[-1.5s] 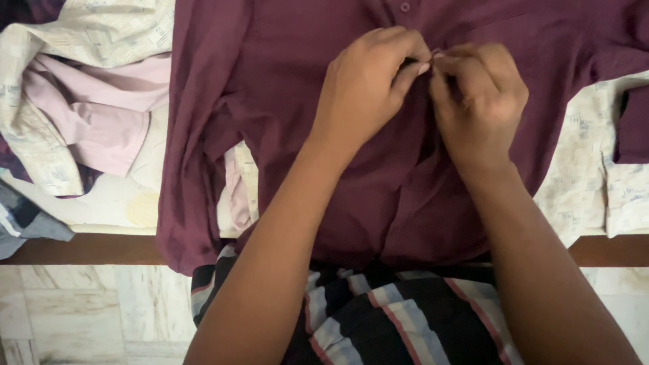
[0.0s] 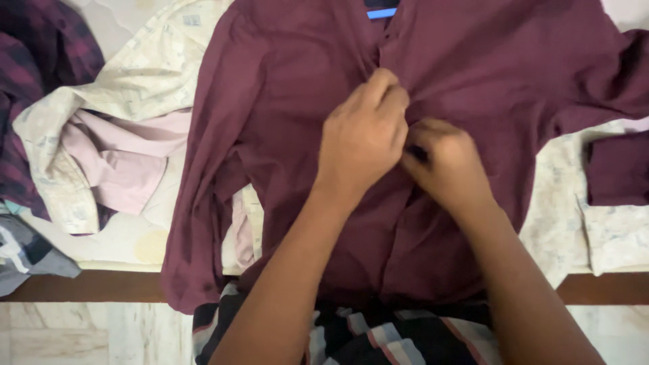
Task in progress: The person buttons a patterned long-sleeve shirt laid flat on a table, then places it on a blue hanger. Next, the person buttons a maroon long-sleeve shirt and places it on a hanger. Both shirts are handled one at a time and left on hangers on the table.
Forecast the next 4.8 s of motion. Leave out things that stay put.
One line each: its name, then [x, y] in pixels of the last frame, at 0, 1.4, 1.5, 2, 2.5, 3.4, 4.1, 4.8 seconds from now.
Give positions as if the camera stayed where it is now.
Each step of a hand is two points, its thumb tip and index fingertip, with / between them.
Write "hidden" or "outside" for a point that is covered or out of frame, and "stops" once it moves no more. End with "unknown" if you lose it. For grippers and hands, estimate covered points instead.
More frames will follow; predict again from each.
maroon long-sleeve shirt: [398, 127] [401, 128] [404, 133] [416, 134] [401, 140] [405, 131] [409, 125] [411, 124]
left hand: [396, 108]/[398, 101] [383, 143]/[388, 130] [388, 156]/[391, 137] [396, 176]/[399, 151] [383, 155]/[381, 155] [399, 153]/[399, 134] [405, 154]/[407, 144] [415, 162]/[419, 153]
right hand: [405, 144]/[409, 135] [415, 153]/[424, 142] [422, 153]/[430, 142] [431, 148]/[435, 146] [407, 150]/[416, 151] [411, 146]/[414, 143] [415, 140]/[420, 142] [421, 139]/[426, 137]

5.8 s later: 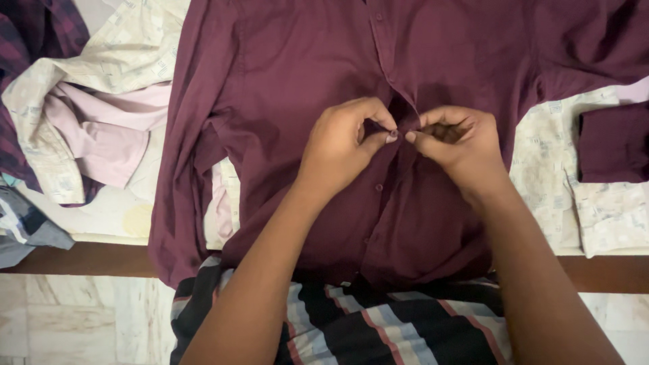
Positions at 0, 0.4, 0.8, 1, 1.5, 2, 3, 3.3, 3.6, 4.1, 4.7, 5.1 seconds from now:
left hand: [392, 137]/[390, 129] [392, 138]/[391, 129] [391, 134]/[388, 129] [390, 132]/[389, 126] [390, 132]/[388, 125] [389, 131]/[387, 125] [388, 129]/[385, 124] [387, 130]/[384, 123] [383, 133]/[387, 124] [386, 131]/[392, 119] [391, 135]/[384, 130] [388, 124]/[390, 116]
right hand: [412, 136]/[411, 125] [402, 135]/[402, 123] stops

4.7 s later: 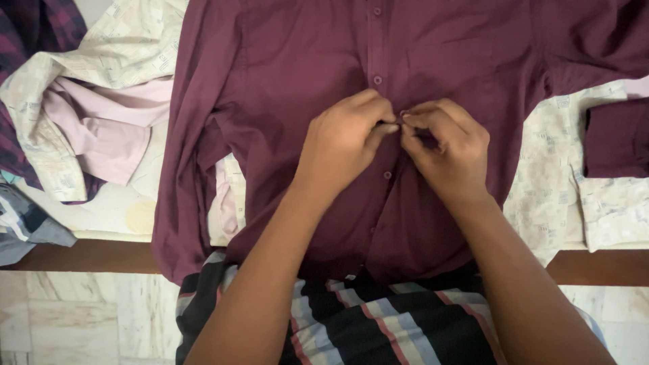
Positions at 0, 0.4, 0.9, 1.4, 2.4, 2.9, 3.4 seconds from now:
left hand: [396, 125]/[388, 120] [393, 113]/[395, 105] [389, 110]/[394, 104] [390, 113]/[396, 108] [388, 113]/[392, 107] [392, 108]/[389, 109] [388, 121]/[388, 113]

